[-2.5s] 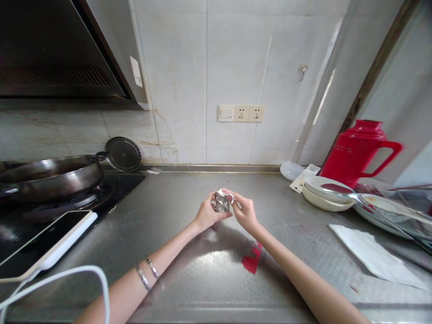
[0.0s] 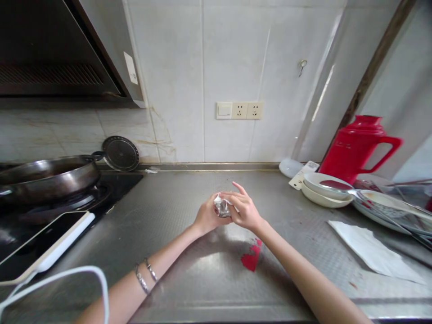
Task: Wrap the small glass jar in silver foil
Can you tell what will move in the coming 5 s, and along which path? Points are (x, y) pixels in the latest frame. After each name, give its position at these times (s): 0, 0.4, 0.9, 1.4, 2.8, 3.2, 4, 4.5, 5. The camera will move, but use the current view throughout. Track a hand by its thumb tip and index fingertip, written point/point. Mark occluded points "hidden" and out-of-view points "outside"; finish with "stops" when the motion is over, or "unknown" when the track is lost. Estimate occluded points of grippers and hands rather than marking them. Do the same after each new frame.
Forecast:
small shiny glass jar: (222, 208) (223, 208) (220, 208) (220, 208) (217, 201) stops
left hand: (232, 219)/(225, 196) (232, 219)/(225, 195) (230, 217)/(223, 193) (229, 216)/(222, 194) (227, 210)/(221, 195) (226, 208)/(220, 192) (231, 210)/(223, 193) stops
right hand: (230, 204)/(219, 200) (231, 203)/(219, 199) (229, 206)/(216, 201) (231, 207)/(217, 199) (228, 206)/(216, 199) (222, 207)/(213, 194) (228, 198)/(218, 193) (229, 199)/(219, 193) (226, 206)/(216, 198)

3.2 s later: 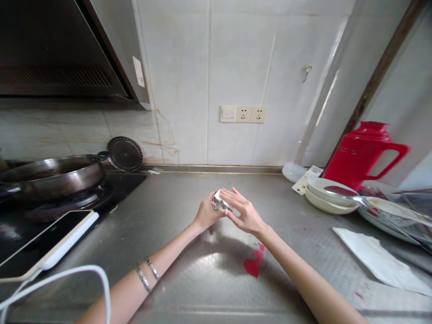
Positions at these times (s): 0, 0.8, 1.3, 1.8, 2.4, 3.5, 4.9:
small white-silver foil piece: (219, 196) (223, 195) (225, 195) (221, 200) (227, 195) (226, 190) (230, 192)
right hand: (226, 210)/(217, 196) (232, 201)/(222, 196) (233, 203)/(222, 196) (230, 209)/(220, 201) (233, 202)/(223, 197) (232, 195)/(223, 191) (229, 194)/(224, 192)

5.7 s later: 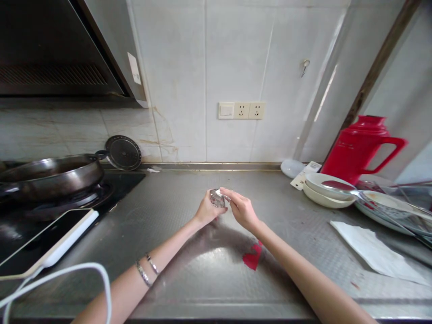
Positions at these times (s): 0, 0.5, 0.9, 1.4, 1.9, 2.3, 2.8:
small shiny glass jar: (217, 199) (219, 200) (221, 201) (220, 205) (221, 207) stops
small white-silver foil piece: (220, 193) (221, 193) (225, 192) (217, 198) (217, 202) (217, 202) (218, 206)
left hand: (227, 209)/(219, 195) (226, 211)/(221, 195) (229, 213)/(224, 196) (227, 214)/(223, 194) (230, 218)/(225, 196) (231, 217)/(226, 196) (234, 220)/(231, 200)
right hand: (229, 199)/(219, 192) (229, 198)/(219, 192) (231, 197)/(222, 192) (229, 202)/(218, 197) (228, 203)/(217, 200) (229, 205)/(218, 202) (228, 207)/(218, 205)

